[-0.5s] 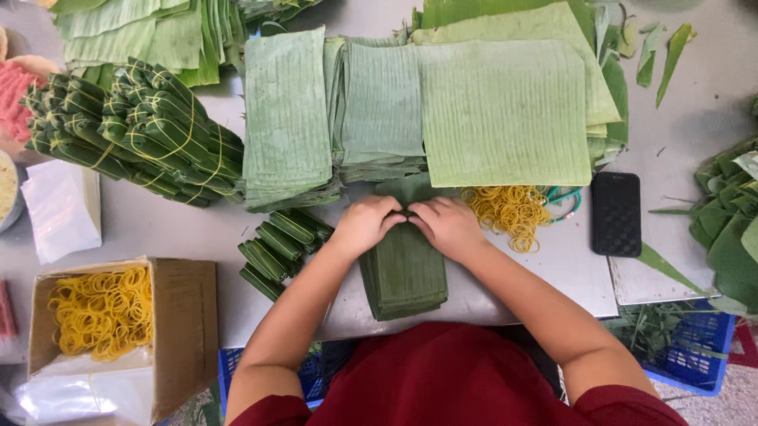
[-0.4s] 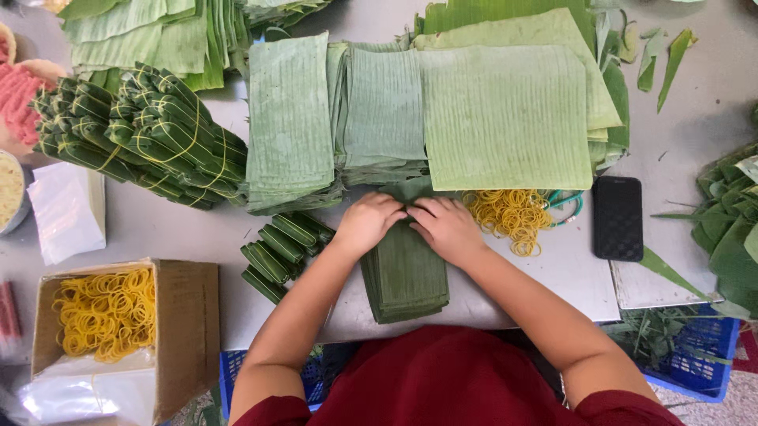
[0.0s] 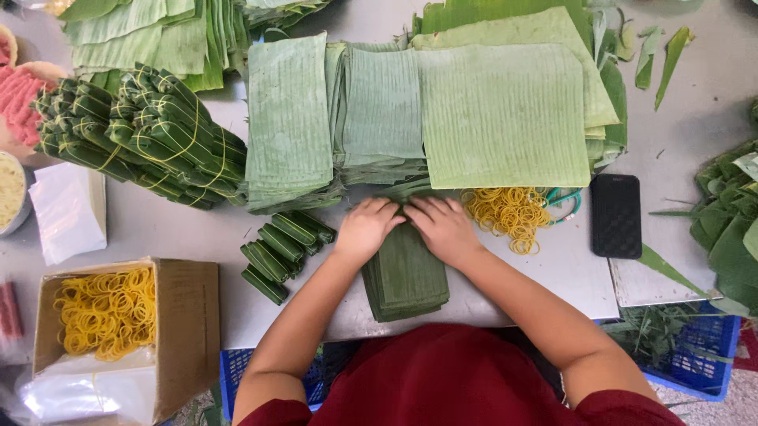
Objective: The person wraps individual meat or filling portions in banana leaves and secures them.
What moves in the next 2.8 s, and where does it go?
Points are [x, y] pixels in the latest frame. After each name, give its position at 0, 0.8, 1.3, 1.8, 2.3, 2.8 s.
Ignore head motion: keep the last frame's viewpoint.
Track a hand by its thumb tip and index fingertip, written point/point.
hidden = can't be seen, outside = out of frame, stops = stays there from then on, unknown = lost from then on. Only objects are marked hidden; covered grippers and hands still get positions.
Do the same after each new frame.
dark green banana leaf roll: [403, 204] [414, 250] [416, 265] [416, 284] [432, 282] [432, 270]
left hand: [402, 224]/[394, 208] [422, 267]/[418, 245] [424, 288]/[413, 241] [405, 280]/[445, 267] [425, 311]/[433, 251] [446, 295]/[427, 236]
right hand: [414, 226]/[408, 206] [427, 299]/[412, 256] [418, 297]/[415, 255] [417, 289]/[416, 274] [441, 257]/[429, 260] [445, 231]/[431, 231]

